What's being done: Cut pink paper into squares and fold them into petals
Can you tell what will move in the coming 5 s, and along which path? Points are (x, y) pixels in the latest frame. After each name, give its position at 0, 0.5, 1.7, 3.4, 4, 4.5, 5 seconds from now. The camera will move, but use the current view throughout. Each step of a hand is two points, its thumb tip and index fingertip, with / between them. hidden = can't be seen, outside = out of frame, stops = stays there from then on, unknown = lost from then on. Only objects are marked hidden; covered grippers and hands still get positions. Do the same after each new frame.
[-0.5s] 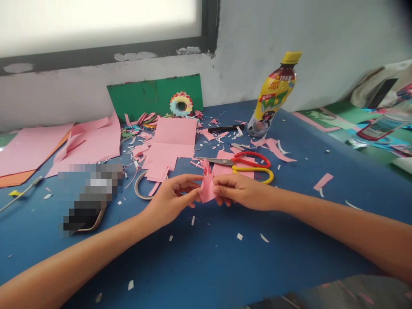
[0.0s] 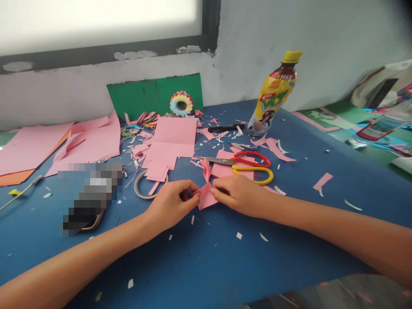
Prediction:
left hand: (197, 196)/(199, 199) (199, 195)/(199, 201) (195, 201)/(204, 202) (189, 210)/(198, 203) (206, 202)/(201, 201) (205, 195)/(208, 197) (189, 180)/(192, 182)
right hand: (214, 190)/(225, 198) (211, 193)/(211, 194) (218, 201)/(209, 202) unknown

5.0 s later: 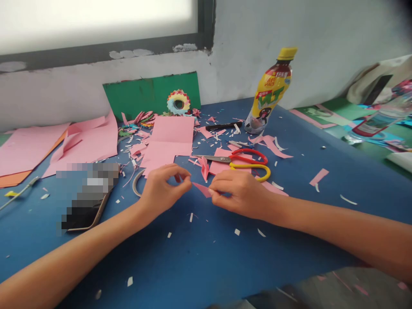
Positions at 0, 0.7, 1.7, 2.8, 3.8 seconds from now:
small pink paper square: (204, 191) (206, 187) (204, 188) (187, 177) (189, 174)
red and yellow scissors: (233, 160) (233, 160) (233, 160) (227, 150) (229, 164)
left hand: (187, 178)/(190, 181) (197, 188)/(195, 197) (204, 186)/(200, 183) (186, 175)/(183, 172) (187, 174)/(189, 173)
right hand: (212, 191)/(215, 200) (221, 175)/(223, 182) (211, 193)/(216, 200) (232, 158)/(234, 149) (228, 175)/(231, 156)

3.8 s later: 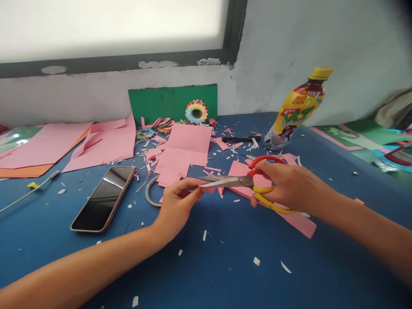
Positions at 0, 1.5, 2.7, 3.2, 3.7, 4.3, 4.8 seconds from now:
small pink paper square: (209, 187) (211, 193) (214, 195) (218, 210) (216, 215) (218, 211) (228, 207)
red and yellow scissors: (251, 181) (249, 187) (256, 165) stops
left hand: (207, 187)/(208, 186) (208, 189)/(208, 190) (207, 186)/(209, 192) (218, 197)/(217, 206) (217, 198)/(213, 213) (221, 203)/(221, 200) (219, 204)/(220, 206)
right hand: (248, 192)/(252, 172) (246, 195)/(253, 189) (254, 173)/(264, 167) (230, 204)/(230, 212) (236, 189)/(240, 197) (221, 210)/(227, 220) (235, 205)/(249, 215)

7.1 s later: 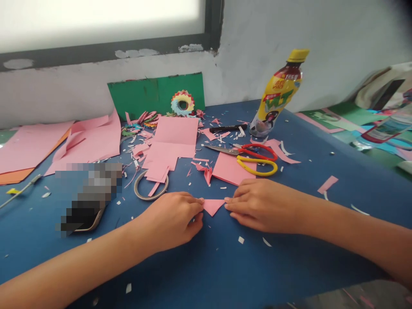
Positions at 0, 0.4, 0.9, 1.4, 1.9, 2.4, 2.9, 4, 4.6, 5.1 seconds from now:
small pink paper square: (213, 206) (212, 201) (218, 208) (217, 210) (216, 210) (215, 210) (217, 211) (218, 202) (221, 204) (218, 201)
left hand: (202, 215)/(206, 212) (209, 197)/(210, 196) (208, 200)/(210, 203) (206, 202)/(212, 204) (203, 205)/(206, 206) (197, 205)/(201, 209) (196, 210)/(209, 207) (218, 211)/(214, 213) (216, 217)/(216, 215) (214, 212)/(214, 214)
right hand: (231, 213)/(229, 211) (217, 198)/(218, 199) (216, 195)/(214, 199) (226, 204)/(216, 203) (225, 206)/(220, 207) (227, 208)/(219, 207) (224, 207)/(213, 204) (226, 212)/(223, 210) (231, 222)/(228, 213) (225, 204)/(225, 208)

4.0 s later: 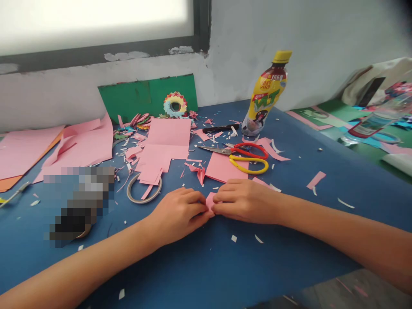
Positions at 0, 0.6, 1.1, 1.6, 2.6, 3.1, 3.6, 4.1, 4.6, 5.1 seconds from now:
left hand: (211, 212)/(207, 214) (209, 218)/(209, 216) (207, 213)/(207, 215) (201, 215)/(209, 216) (197, 227)/(212, 217) (193, 218)/(211, 212) (191, 229)/(211, 220) (192, 227)/(212, 220) (191, 230)/(206, 223) (196, 235)/(211, 222)
right hand: (218, 212)/(216, 211) (224, 222)/(221, 213) (218, 205)/(218, 208) (214, 202)/(221, 204) (213, 202)/(221, 204) (213, 201)/(221, 204) (213, 202)/(221, 204) (216, 202)/(216, 204) (223, 217)/(218, 216) (214, 206)/(219, 209)

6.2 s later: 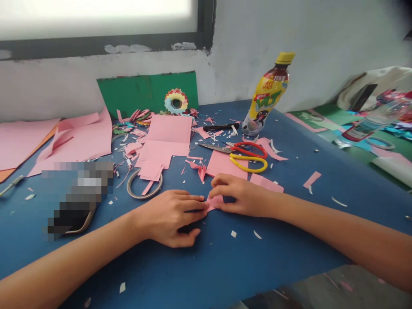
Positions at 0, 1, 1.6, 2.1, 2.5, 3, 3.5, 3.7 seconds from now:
left hand: (198, 230)/(211, 220) (197, 231)/(207, 223) (209, 211)/(214, 201) (206, 208)/(214, 194) (203, 214)/(216, 195) (206, 209)/(217, 194) (204, 195)/(205, 196) (203, 194)/(204, 193)
right hand: (216, 204)/(210, 202) (230, 200)/(227, 210) (219, 207)/(215, 208) (222, 217)/(225, 215) (221, 202)/(226, 206) (222, 206)/(221, 210) (218, 191)/(209, 190) (213, 190)/(207, 192)

